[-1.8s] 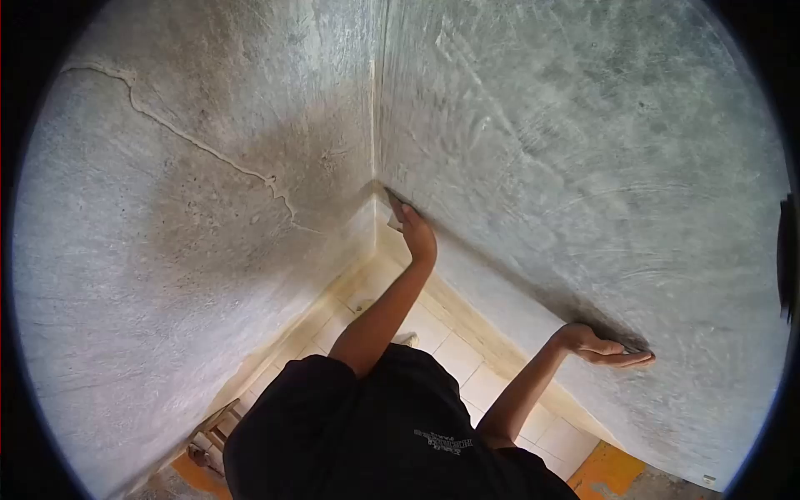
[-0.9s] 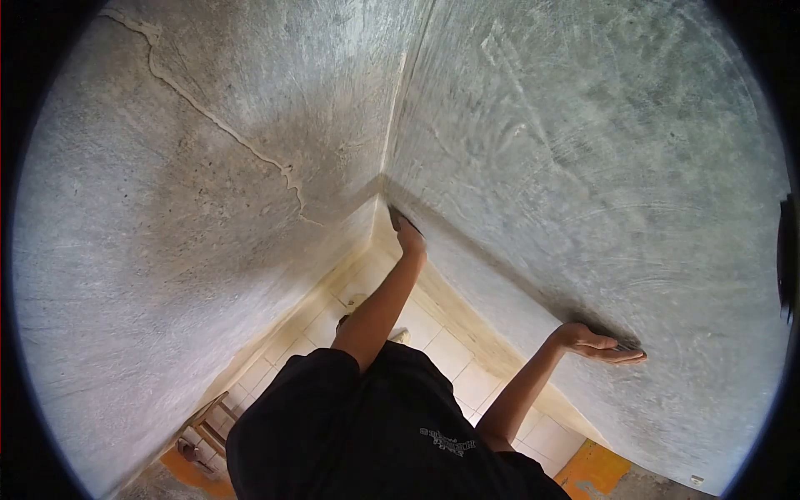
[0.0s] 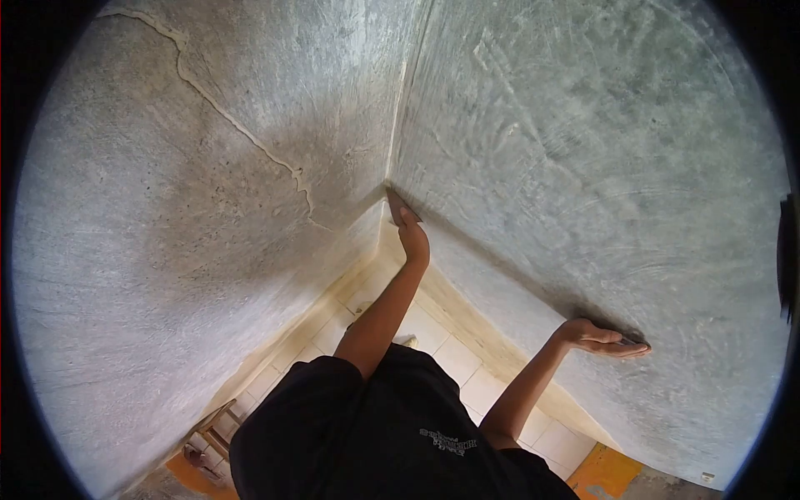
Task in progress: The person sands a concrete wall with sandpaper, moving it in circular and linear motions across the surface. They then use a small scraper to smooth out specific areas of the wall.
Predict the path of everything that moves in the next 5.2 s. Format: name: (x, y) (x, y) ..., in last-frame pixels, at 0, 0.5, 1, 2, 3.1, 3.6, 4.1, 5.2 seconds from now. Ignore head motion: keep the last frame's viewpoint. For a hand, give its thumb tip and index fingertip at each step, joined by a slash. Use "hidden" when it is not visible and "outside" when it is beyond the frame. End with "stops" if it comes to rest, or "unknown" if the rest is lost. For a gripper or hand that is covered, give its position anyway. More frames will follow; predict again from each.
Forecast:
beige sandpaper sheet: (398, 206) (410, 149) hidden (686, 41) (757, 274) hidden (773, 320) (769, 359)
left hand: (404, 210)/(403, 206) (454, 175)/(435, 146) unknown
right hand: (619, 339)/(644, 348) (622, 340)/(647, 346) (621, 343)/(646, 349) (618, 343)/(642, 349) (603, 334)/(631, 334) (614, 373)/(639, 371) (605, 350)/(644, 373) (608, 349)/(642, 373)

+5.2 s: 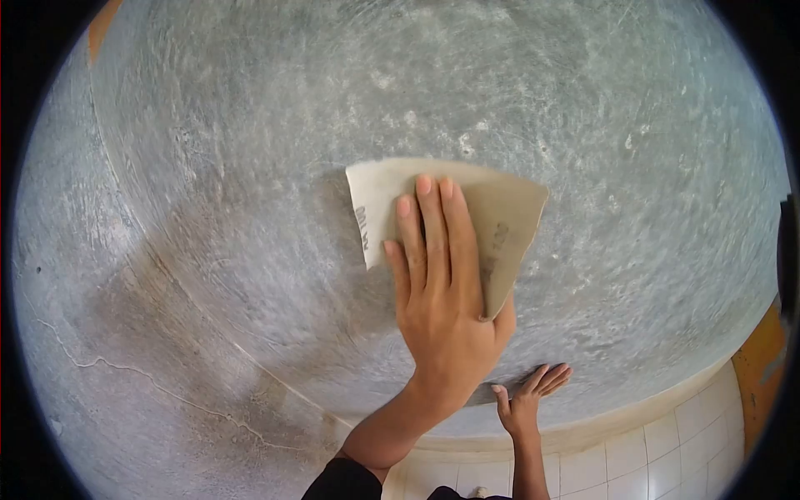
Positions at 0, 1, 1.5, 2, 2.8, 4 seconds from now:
beige sandpaper sheet: (444, 225) (449, 216) (453, 240) (442, 243) (337, 198) (392, 365)
left hand: (495, 253)/(446, 186) (503, 247)/(430, 185) (502, 268)/(438, 206) (482, 271)/(454, 210) (420, 234)/(371, 174) (450, 378)/(408, 360)

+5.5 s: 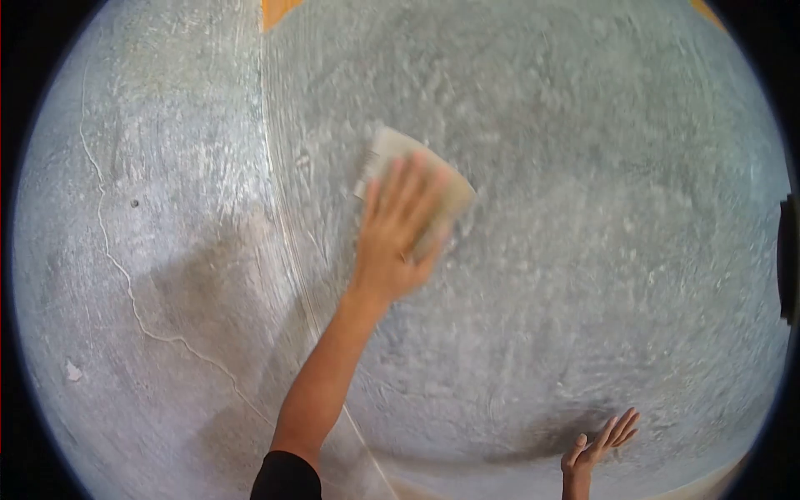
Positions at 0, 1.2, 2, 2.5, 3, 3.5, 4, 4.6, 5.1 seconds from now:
beige sandpaper sheet: (414, 185) (316, 38) (317, 35) (316, 46) (299, 52) (318, 17) outside outside outside
left hand: (440, 222)/(437, 175) (332, 45)/(325, 24) (325, 38)/(331, 37) (331, 51)/(323, 39) (329, 31)/(317, 19) outside outside outside outside
right hand: (584, 435)/(618, 413) (368, 204)/(368, 144) (363, 223)/(367, 174) unknown

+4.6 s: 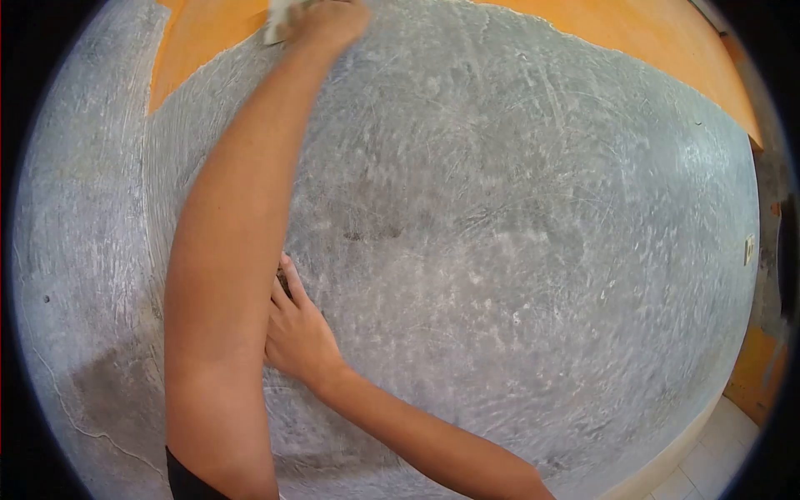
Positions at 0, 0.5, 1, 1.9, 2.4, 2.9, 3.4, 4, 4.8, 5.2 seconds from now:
beige sandpaper sheet: (290, 18) (308, 10) (349, 25) (390, 28) (477, 31) (469, 12) (406, 6) (452, 19) (447, 16) (427, 19)
left hand: outside outside (380, 21)/(370, 7) (483, 23)/(461, 5) (572, 43)/(548, 23) (537, 29)/(509, 13) (469, 9)/(416, 3) (499, 32)/(464, 10) (481, 24)/(443, 30) (483, 21)/(433, 15)
right hand: (237, 330)/(238, 276) (241, 342)/(240, 289) (341, 404)/(339, 374) (520, 413)/(555, 385) (524, 427)/(567, 386) (532, 445)/(564, 400) (529, 448)/(561, 401) (522, 448)/(559, 401) (515, 451)/(558, 402) (515, 454)/(560, 402)

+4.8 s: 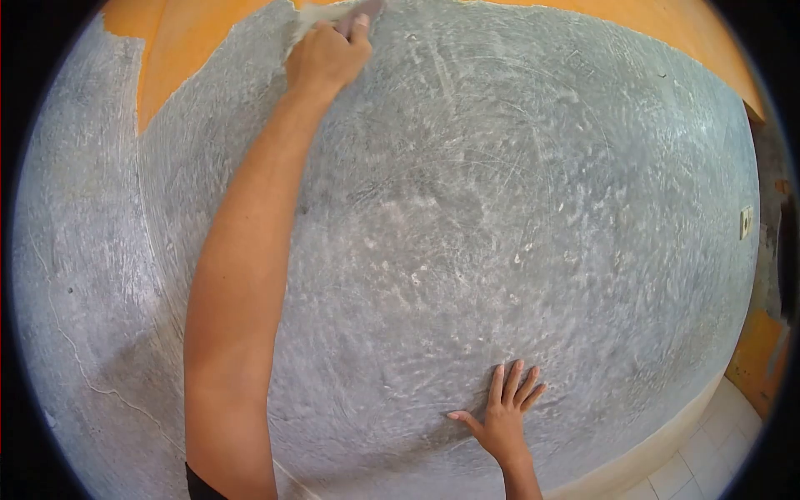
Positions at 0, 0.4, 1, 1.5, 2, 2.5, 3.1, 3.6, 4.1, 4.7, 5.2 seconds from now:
beige sandpaper sheet: (335, 21) (318, 30) (225, 68) (173, 127) (143, 155) (140, 162) (131, 163) (135, 163) (130, 179) (129, 175) (138, 194)
left hand: (360, 21)/(341, 32) (361, 18)/(331, 21) (239, 67)/(233, 60) (191, 125)/(183, 113) (151, 146)/(146, 140) (151, 153)/(145, 147) (144, 143)/(136, 126) (144, 143)/(132, 127) (143, 150)/(138, 135) (142, 148)/(136, 132) (149, 187)/(142, 177)
right hand: (451, 415)/(499, 370) (452, 419)/(500, 370) (448, 420)/(509, 367) (433, 415)/(505, 366) (413, 419)/(483, 383) (420, 416)/(482, 393) (421, 429)/(465, 419) (405, 427)/(443, 414) (397, 433)/(430, 418) (401, 433)/(433, 417) unknown

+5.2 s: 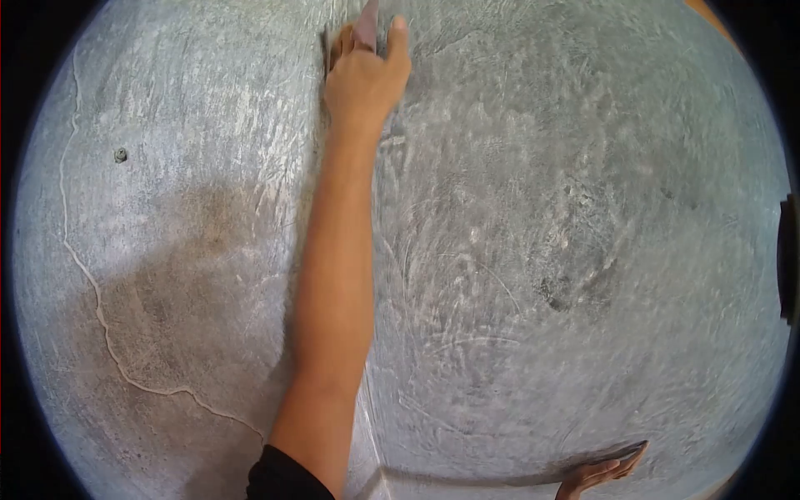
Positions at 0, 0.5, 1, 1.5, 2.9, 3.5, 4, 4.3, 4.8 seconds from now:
beige sandpaper sheet: (358, 31) (347, 37) (365, 321) (384, 462) (605, 238) (419, 324) (390, 413) (439, 450) (422, 469)
left hand: (413, 23)/(366, 15) (390, 25)/(353, 37) (404, 327)/(379, 288) (402, 465)/(388, 448) (635, 287)/(645, 235) (463, 351)/(443, 318) (423, 421)/(398, 403) (473, 464)/(447, 445) (453, 470)/(422, 457)

